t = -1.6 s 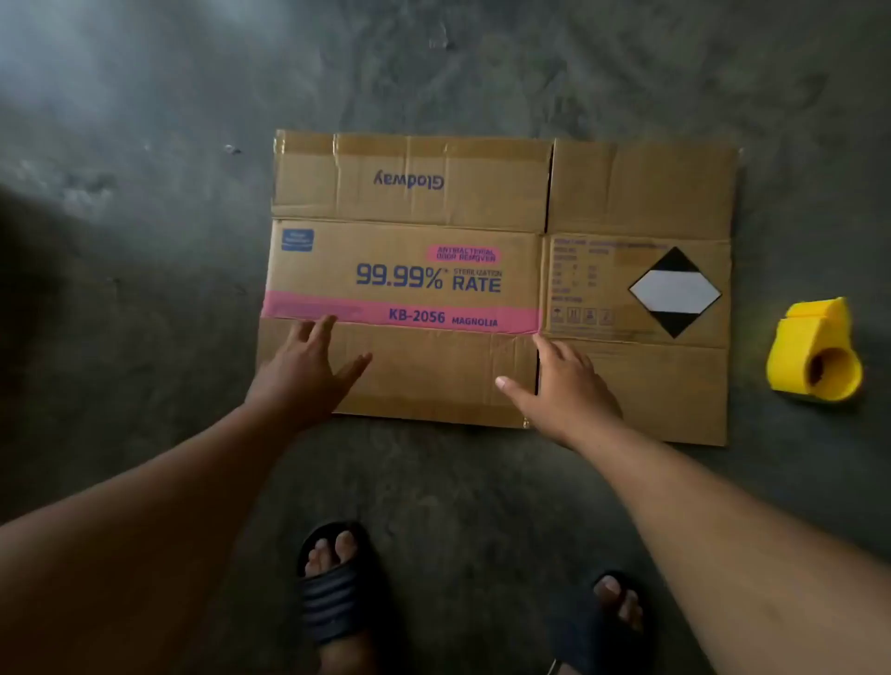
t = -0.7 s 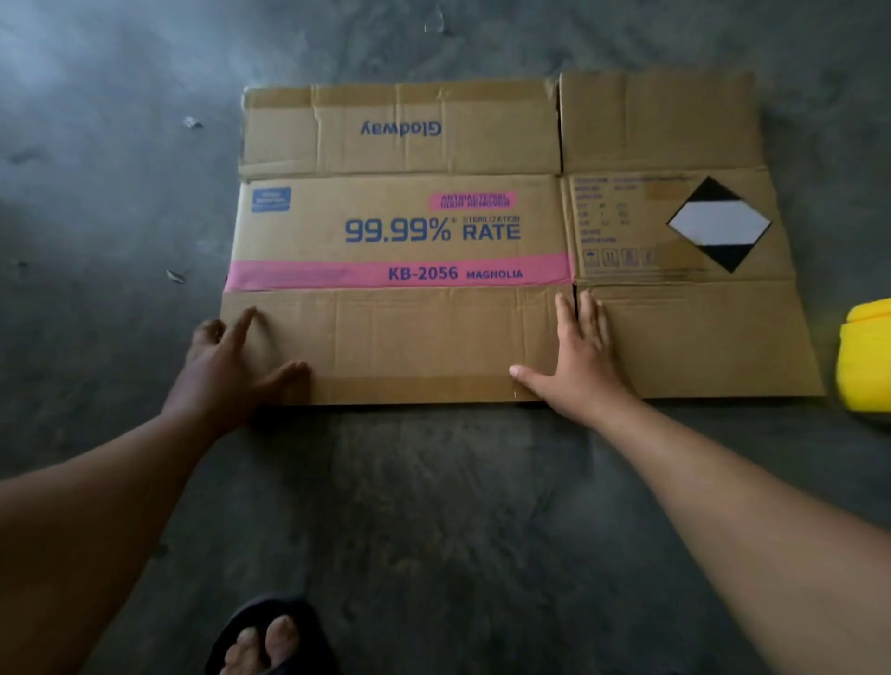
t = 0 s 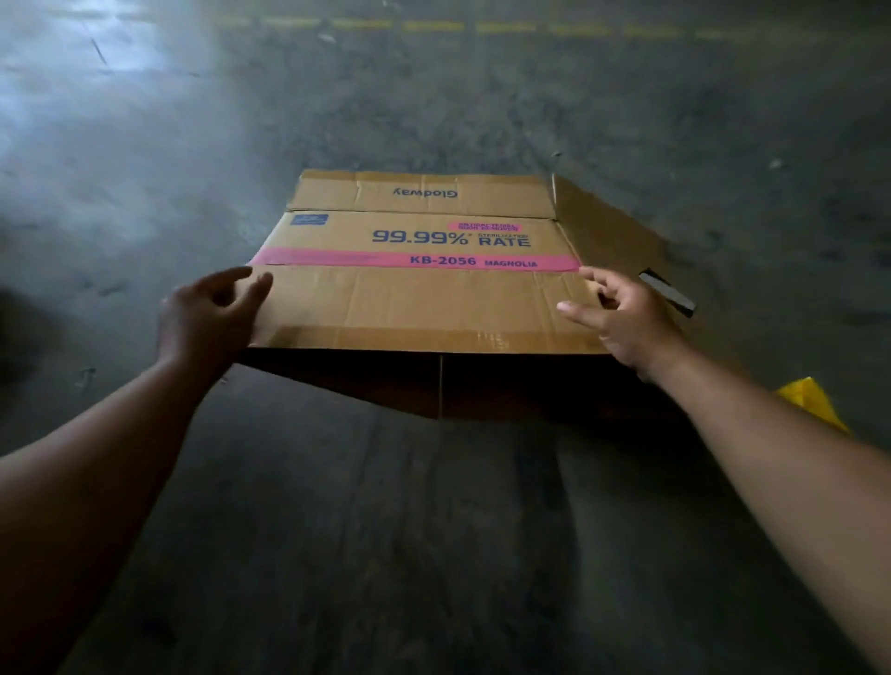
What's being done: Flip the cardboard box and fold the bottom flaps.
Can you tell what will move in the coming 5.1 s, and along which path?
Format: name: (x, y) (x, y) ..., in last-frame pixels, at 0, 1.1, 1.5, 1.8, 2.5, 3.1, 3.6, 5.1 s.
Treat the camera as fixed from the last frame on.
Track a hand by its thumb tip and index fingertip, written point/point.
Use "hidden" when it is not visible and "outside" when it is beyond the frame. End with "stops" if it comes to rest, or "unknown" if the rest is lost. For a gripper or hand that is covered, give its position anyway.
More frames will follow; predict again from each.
brown cardboard box: (459, 292) (517, 237) (522, 242) (523, 232) (569, 216) (566, 228) (571, 234) (540, 238)
left hand: (269, 272)/(251, 271) (336, 257)/(262, 217) (341, 354)/(344, 333) (328, 290)/(333, 280) outside/(270, 15) (283, 25)/(316, 33) (374, 22)/(403, 12) (440, 163)/(420, 104)
right hand: (555, 302)/(573, 267) (736, 245)/(772, 221) (678, 363)/(688, 370) (714, 326)/(715, 323) outside outside (825, 62)/(815, 87) (529, 17)/outside

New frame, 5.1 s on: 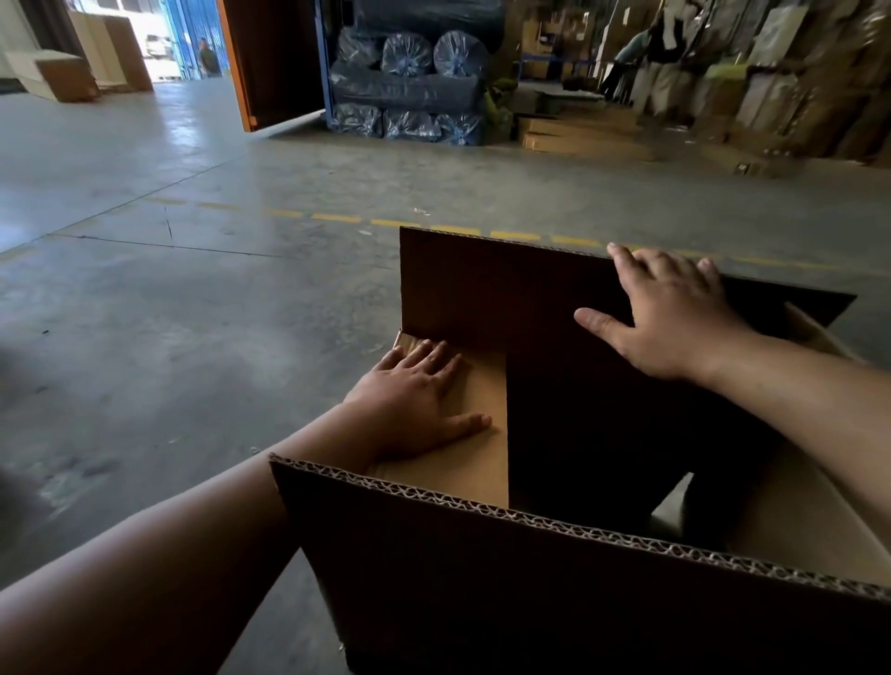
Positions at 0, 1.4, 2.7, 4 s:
brown cardboard box: (585, 487) (599, 486) (627, 546) (580, 505)
left hand: (487, 415)/(464, 346) (628, 305)/(603, 239) (591, 512)/(566, 394) (558, 447)/(526, 374)
right hand: (580, 307)/(616, 238) (718, 436)/(692, 386) (734, 532)/(697, 415) (635, 445)/(628, 385)

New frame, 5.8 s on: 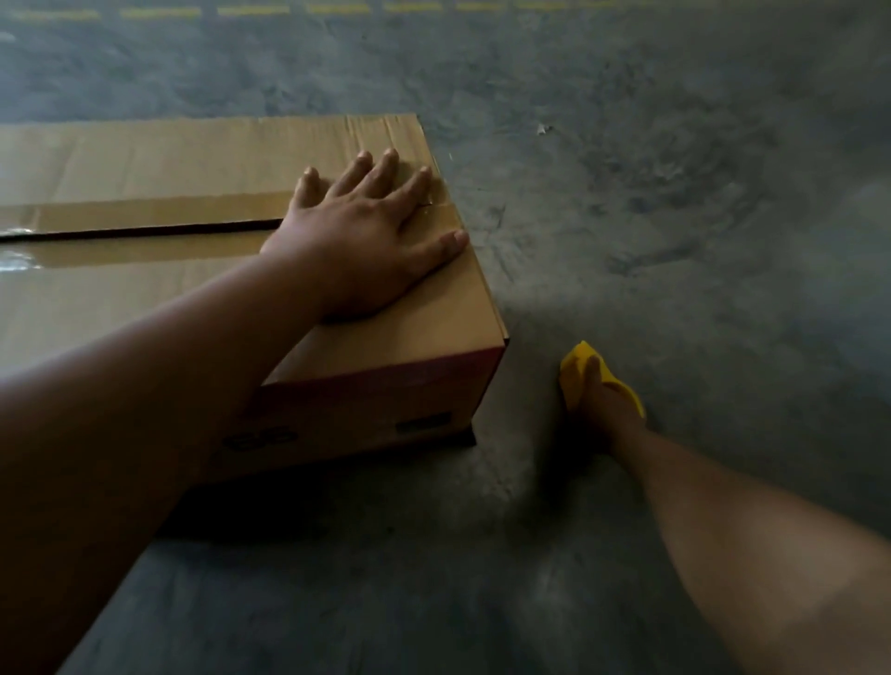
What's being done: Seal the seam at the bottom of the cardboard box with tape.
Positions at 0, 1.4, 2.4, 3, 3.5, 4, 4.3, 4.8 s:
yellow tape dispenser with clear tape roll: (596, 383) outside outside outside outside outside outside outside
left hand: (464, 233)/(429, 161) outside outside outside outside outside outside outside
right hand: (624, 335)/(581, 337) outside outside outside outside outside outside outside

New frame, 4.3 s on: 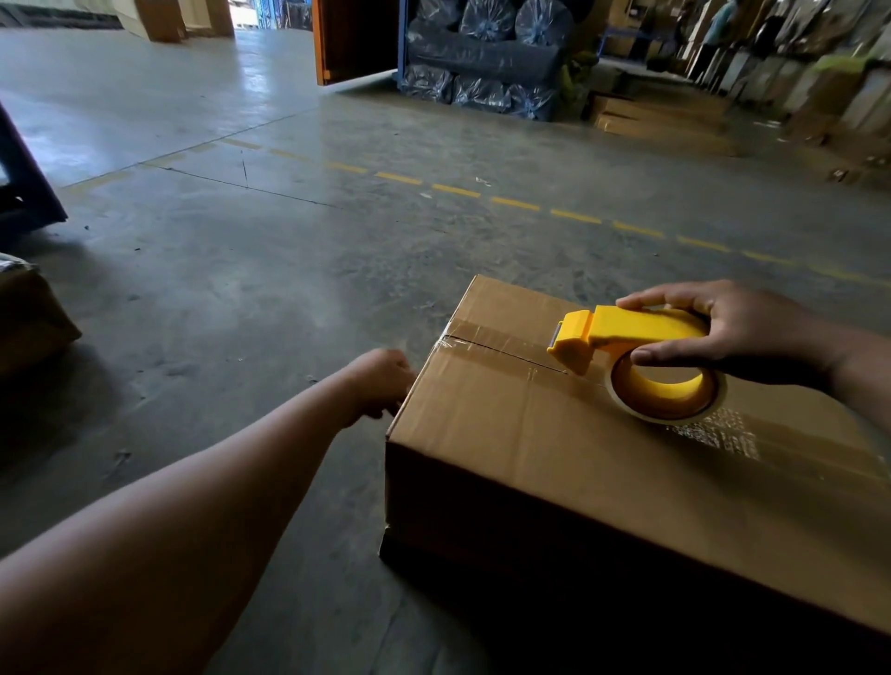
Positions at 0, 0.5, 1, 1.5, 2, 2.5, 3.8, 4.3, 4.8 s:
yellow tape dispenser with clear tape roll: (643, 358) (642, 360) (809, 416) (803, 414) outside outside outside outside outside
left hand: (413, 376)/(414, 385) (553, 396)/(523, 319) (578, 413)/(540, 332) (717, 465)/(661, 363) (713, 469)/(657, 366) (685, 460)/(628, 360) (838, 510)/(748, 390) outside/(833, 423) outside/(833, 423)
right hand: (636, 348)/(614, 300) (635, 356)/(608, 298) (806, 416)/(762, 347) (795, 412)/(750, 347) outside/(874, 387) outside/(843, 381) outside outside outside

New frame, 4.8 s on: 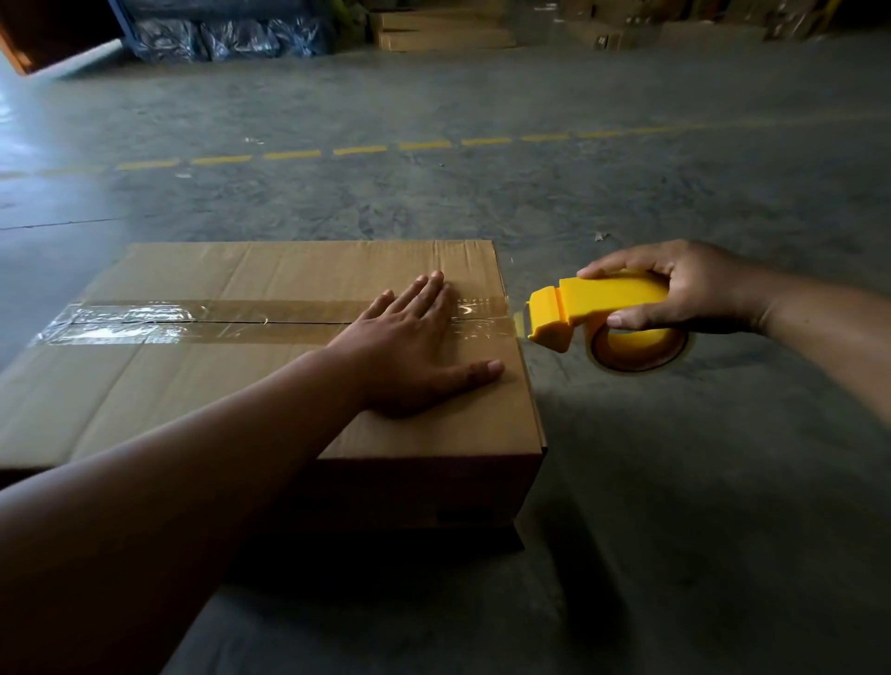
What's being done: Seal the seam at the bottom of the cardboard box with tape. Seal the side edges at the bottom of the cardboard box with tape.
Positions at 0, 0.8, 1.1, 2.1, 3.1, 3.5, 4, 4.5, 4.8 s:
yellow tape dispenser with clear tape roll: (613, 316) (593, 302) (597, 297) (591, 362) (461, 279) (445, 293) (439, 272) (536, 253) (526, 288)
left hand: (495, 367)/(454, 279) (498, 371)/(453, 281) (498, 370)/(453, 281) (510, 366)/(464, 279) (228, 333)/(199, 268) (165, 392)/(153, 318) (326, 205)/(374, 283) (444, 239)/(470, 253) (438, 261)/(464, 284)
right hand: (611, 328)/(577, 272) (579, 311)/(544, 267) (581, 307)/(542, 268) (560, 375)/(544, 325) (442, 280)/(477, 204) (411, 281)/(466, 216) (419, 278)/(450, 190) (539, 258)/(550, 176) (529, 291)/(538, 207)

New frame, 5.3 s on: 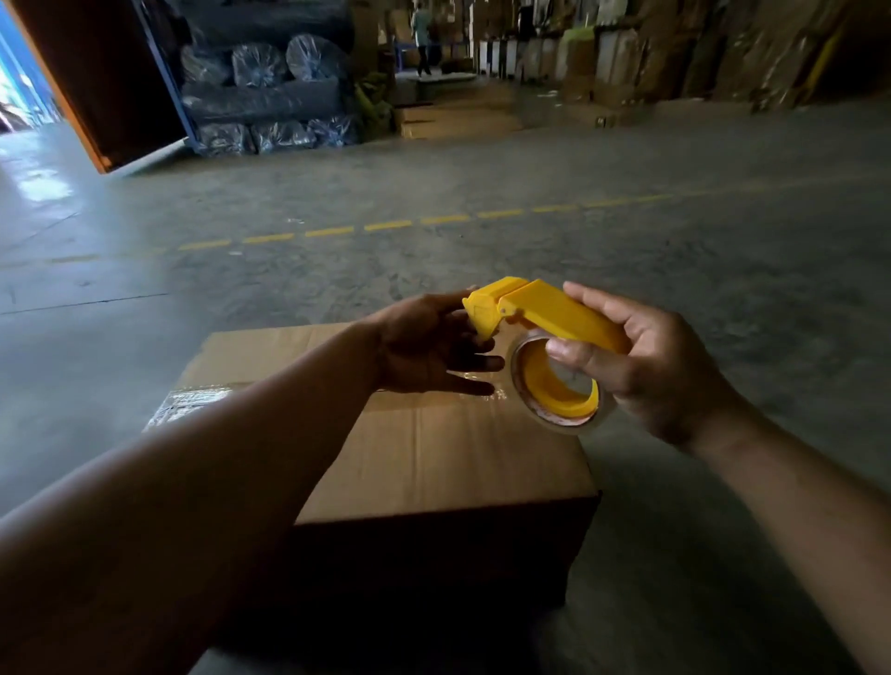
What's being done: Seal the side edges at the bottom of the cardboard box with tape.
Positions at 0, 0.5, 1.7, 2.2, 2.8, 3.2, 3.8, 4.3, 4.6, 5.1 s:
yellow tape dispenser with clear tape roll: (548, 347) (500, 349) (523, 351) (528, 357) (523, 357) (511, 364) (506, 370) (524, 456) (531, 457) (517, 429)
left hand: (483, 302)/(492, 332) (462, 332)/(467, 350) (504, 304)/(504, 310) (508, 296)/(503, 299) (509, 298)/(506, 300) (497, 310)/(500, 317) (502, 324)/(508, 305) (506, 336)/(510, 313) (521, 374)/(529, 342) (515, 343)/(518, 314)
right hand: (549, 347)/(563, 281) (488, 361)/(521, 290) (490, 333)/(549, 304) (492, 345)/(560, 297) (487, 339)/(555, 294) (479, 341)/(534, 311) (474, 351)/(520, 352) (488, 433)/(563, 383) (496, 431)/(564, 397) (485, 411)/(550, 371)

